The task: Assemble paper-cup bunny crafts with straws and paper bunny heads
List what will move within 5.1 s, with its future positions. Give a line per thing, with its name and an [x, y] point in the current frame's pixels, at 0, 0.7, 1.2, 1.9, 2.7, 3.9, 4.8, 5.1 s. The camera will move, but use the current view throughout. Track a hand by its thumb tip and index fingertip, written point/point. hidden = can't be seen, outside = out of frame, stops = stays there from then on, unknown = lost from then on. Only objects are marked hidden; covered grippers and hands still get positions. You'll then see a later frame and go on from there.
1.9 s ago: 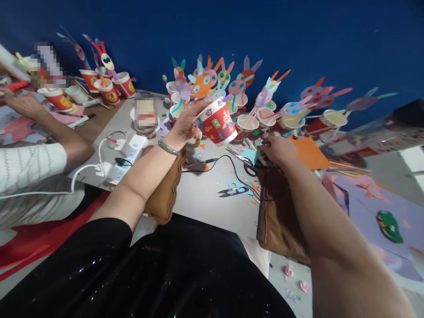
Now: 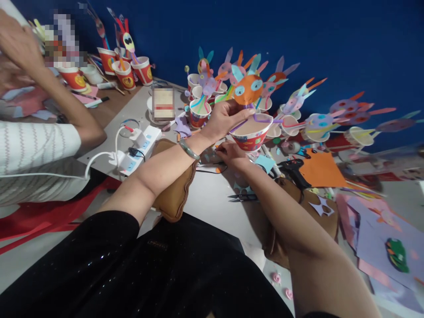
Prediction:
red paper cup with orange bunny head and purple straws: [250, 125] [247, 139] [246, 137] [247, 135] hidden [246, 136] stops
small lilac paper cutout: hidden [253, 178] [253, 190] [251, 188] [256, 188] [249, 170] [250, 177] [252, 175]
left hand: [259, 104]/[250, 113] [252, 133]/[249, 136] [249, 133]/[242, 138] [246, 133]/[236, 135] unknown
right hand: [215, 152]/[214, 153] [255, 172]/[256, 176] [254, 187]/[254, 189] [250, 186]/[250, 189] [258, 185]/[257, 187] [249, 171]/[251, 173] [252, 174]/[251, 180] [253, 173]/[252, 180]

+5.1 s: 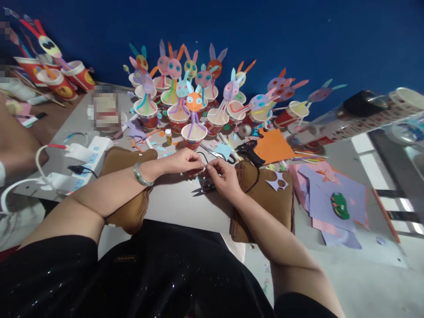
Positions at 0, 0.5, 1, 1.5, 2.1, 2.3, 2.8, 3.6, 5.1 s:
small lilac paper cutout: [206, 166] [205, 164] [203, 165] [202, 167] [204, 166] [201, 167] [197, 169] stops
left hand: [208, 167]/[200, 172] [207, 169]/[201, 169] [204, 169]/[202, 169] [203, 168]/[202, 169] [195, 169]/[194, 171] [196, 179]/[195, 182] [192, 185]/[195, 185] [173, 199]/[170, 198] [206, 201]/[203, 184]
right hand: [204, 164]/[208, 170] [206, 162]/[207, 166] [202, 165]/[206, 168] [202, 165]/[207, 170] [208, 165]/[209, 169] [208, 168]/[208, 171] [209, 176]/[208, 179] [206, 176]/[206, 178] [212, 180]/[203, 173]

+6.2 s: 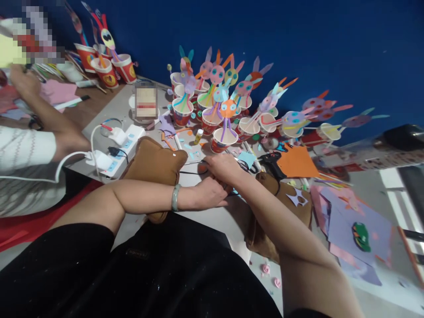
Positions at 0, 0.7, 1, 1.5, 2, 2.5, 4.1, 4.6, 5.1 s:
clear pen with black grip: [193, 163] [208, 165] [250, 173] [260, 186] [239, 189] [238, 188] [195, 166] [197, 165] [200, 164]
white marker with blue end: [178, 142] [178, 142] [178, 142] [178, 142] [178, 142] [178, 142] [178, 142] [178, 142] [222, 148]
left hand: [228, 202]/[228, 186] [230, 207]/[229, 188] [227, 208]/[228, 187] [228, 211]/[225, 191] [226, 214]/[225, 192] [224, 209]/[224, 190] unknown
right hand: [207, 163]/[208, 163] [221, 168]/[220, 165] [239, 175]/[240, 174] [245, 178]/[244, 176] [234, 186]/[224, 171] [235, 186]/[223, 172] [204, 164]/[203, 162] [184, 159]/[187, 152] [216, 161]/[219, 162]

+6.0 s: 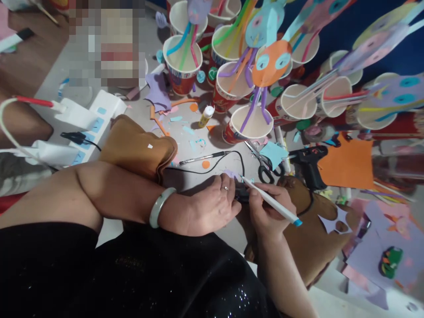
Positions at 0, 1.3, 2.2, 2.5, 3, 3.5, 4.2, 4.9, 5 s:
white marker with blue end: [272, 201] [264, 199] [265, 200] [265, 199] [265, 199] [263, 200] stops
left hand: [224, 213]/[230, 195] [225, 213]/[232, 194] [225, 213]/[232, 194] [225, 212]/[231, 194] [227, 206]/[232, 194] [227, 206]/[233, 195] [227, 204]/[233, 191] stops

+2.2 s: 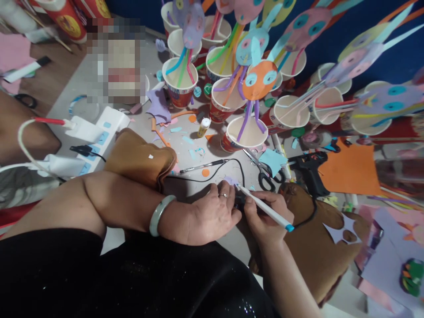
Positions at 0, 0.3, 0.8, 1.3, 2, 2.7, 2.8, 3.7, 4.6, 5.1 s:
left hand: [226, 222]/[233, 202] [226, 220]/[232, 202] [228, 215]/[233, 202] [228, 215]/[234, 203] [228, 212]/[234, 199] stops

